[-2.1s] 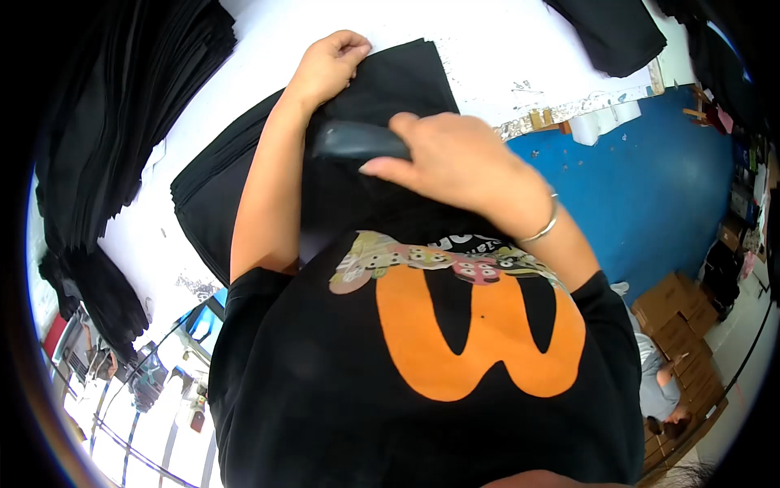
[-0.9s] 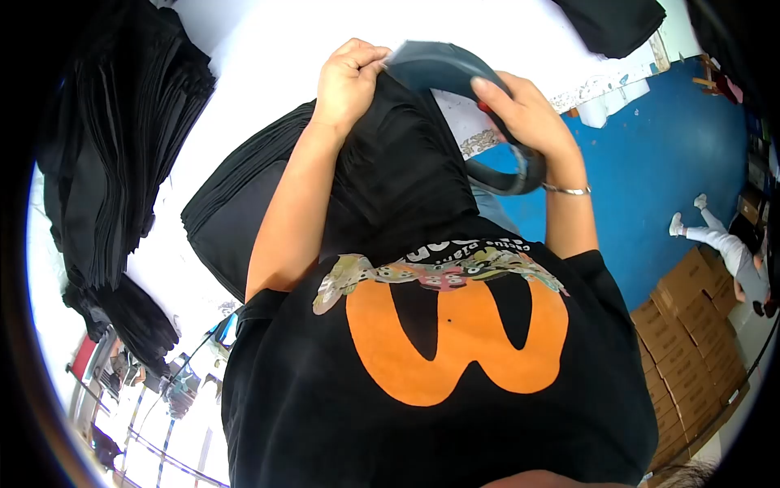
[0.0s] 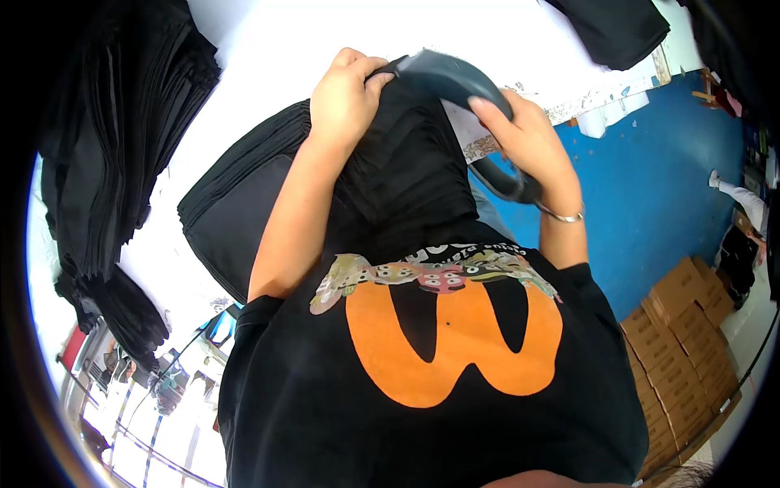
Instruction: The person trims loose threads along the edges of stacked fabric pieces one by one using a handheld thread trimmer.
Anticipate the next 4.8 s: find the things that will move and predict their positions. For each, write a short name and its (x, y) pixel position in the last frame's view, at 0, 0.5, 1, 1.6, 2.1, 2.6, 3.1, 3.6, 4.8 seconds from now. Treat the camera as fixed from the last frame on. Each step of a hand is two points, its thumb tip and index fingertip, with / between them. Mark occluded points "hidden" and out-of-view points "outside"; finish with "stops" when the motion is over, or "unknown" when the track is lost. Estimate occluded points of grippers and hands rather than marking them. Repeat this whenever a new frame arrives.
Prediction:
dark handheld thread trimmer with hose: (466, 83) (469, 83) (468, 80) (462, 71) (470, 93) (455, 91) (460, 66) (478, 84) (468, 96)
left hand: (387, 76)/(380, 65) (382, 70)/(386, 62) (386, 82)/(376, 67) (386, 91)/(386, 88) (393, 94)/(384, 88) (390, 82)/(387, 78) (389, 84)/(379, 70) (374, 137)/(384, 120) (385, 76)/(379, 74)
right hand: (476, 96)/(491, 109) (475, 98)/(488, 121) (474, 96)/(489, 118) (474, 88)/(487, 116) (482, 101)/(491, 127) (465, 109)/(474, 121) (475, 78)/(482, 108) (487, 105)/(499, 120) (480, 101)/(486, 130)

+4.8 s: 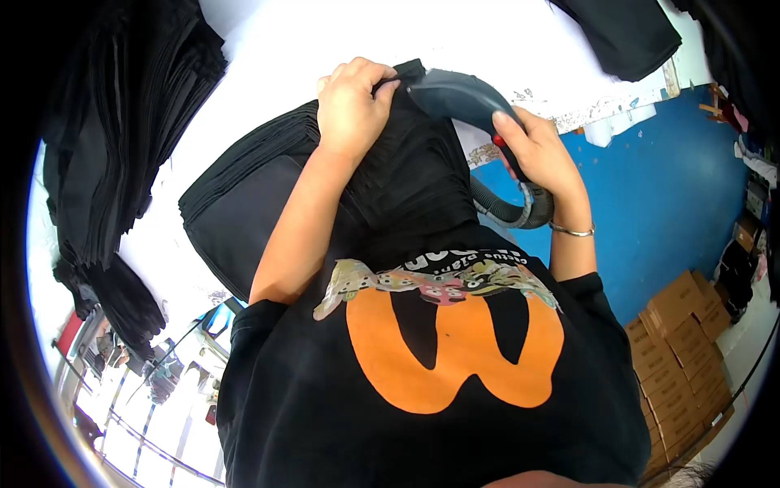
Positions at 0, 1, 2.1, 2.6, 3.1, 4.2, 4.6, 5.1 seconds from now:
dark handheld thread trimmer with hose: (477, 101) (473, 104) (475, 106) (461, 83) (471, 100) (489, 120) (466, 107) (490, 92)
left hand: (393, 77)/(388, 74) (378, 71)/(369, 66) (388, 89)/(383, 82) (391, 89)/(386, 70) (391, 74)/(399, 71) (404, 103)/(398, 95) (393, 97)/(391, 92) (389, 114)/(379, 88)
right hand: (489, 107)/(492, 136) (481, 119)/(495, 135) (488, 118)/(494, 139) (464, 103)/(485, 111) (482, 112)/(490, 125) (507, 131)/(503, 148) (480, 123)/(484, 130) (503, 108)/(497, 131)

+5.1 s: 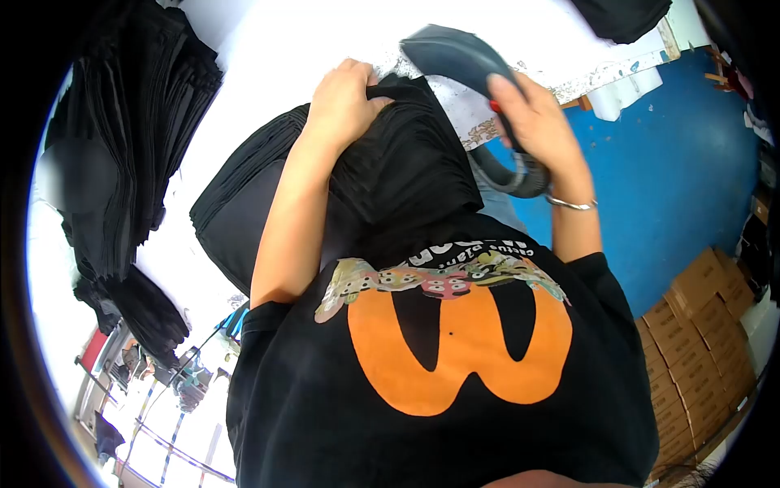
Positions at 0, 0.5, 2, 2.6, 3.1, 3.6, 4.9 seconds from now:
dark handheld thread trimmer with hose: (475, 65) (485, 105) (396, 112) (405, 209) (582, 152) (618, 101) (579, 133)
stack of black fabric pieces: (347, 177) (346, 183) (332, 170) (326, 158) (324, 167) (380, 130) (415, 206)
left hand: (382, 101)/(369, 77) (383, 108)/(382, 96) (346, 63)/(335, 60) (329, 45)/(317, 39) (302, 126)/(390, 114) (396, 68)/(362, 24) (417, 193)/(436, 150)
right hand: (489, 78)/(490, 104) (501, 109)/(502, 132) (395, 136)/(447, 108) (414, 247)/(442, 212) (594, 191)/(586, 185) (630, 129)/(620, 140) (640, 152)/(585, 158)

